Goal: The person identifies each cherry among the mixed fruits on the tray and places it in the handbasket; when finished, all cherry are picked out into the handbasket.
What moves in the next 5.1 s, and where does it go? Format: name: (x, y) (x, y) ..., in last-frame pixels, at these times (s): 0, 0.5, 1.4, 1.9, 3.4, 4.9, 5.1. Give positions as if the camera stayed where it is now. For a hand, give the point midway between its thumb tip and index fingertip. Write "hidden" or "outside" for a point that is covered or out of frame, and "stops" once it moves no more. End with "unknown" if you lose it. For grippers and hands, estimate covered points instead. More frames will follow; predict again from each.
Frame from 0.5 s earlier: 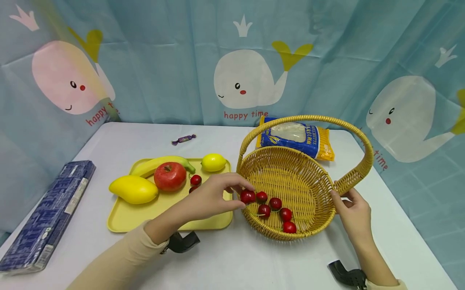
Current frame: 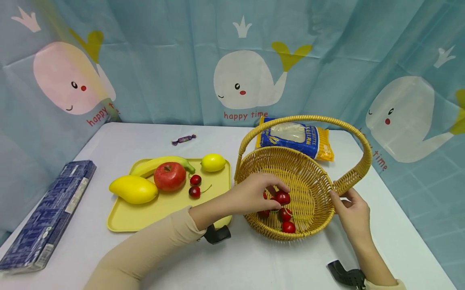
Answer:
dark red cherry: (283, 198) (301, 198) (308, 195) (303, 204) (299, 204) stops
left hand: (281, 201) (300, 201) (305, 199) (298, 207) (269, 188) (195, 195) (195, 197)

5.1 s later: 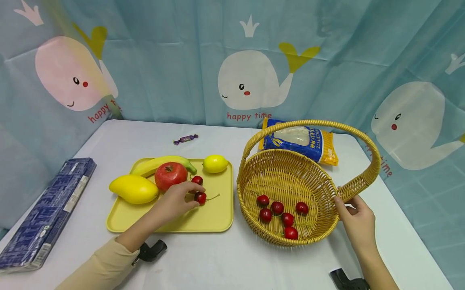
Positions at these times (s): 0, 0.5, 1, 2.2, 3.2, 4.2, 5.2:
red cherry with stem: (201, 198) (200, 200) (200, 194) (266, 198) (306, 185) (300, 190) (291, 194)
left hand: (196, 199) (198, 202) (198, 197) (265, 202) (307, 188) (298, 193) (295, 191)

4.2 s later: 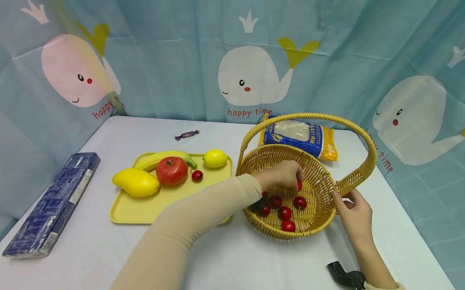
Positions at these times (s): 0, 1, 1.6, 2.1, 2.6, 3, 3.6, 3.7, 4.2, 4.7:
red cherry with stem: (298, 185) (289, 189) stops
left hand: (296, 187) (293, 186) (301, 196) (232, 186) (200, 173) (200, 173) (199, 175) (199, 175) (196, 177) (202, 178)

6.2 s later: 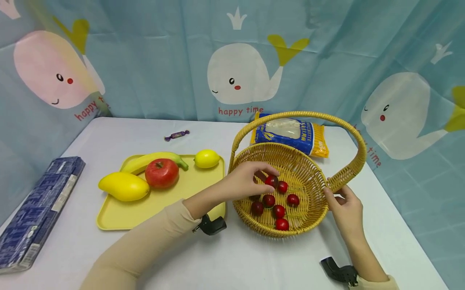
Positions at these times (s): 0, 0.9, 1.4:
dark red cherry: (271, 182) (269, 185) (265, 189)
left hand: (273, 185) (269, 191) (264, 194)

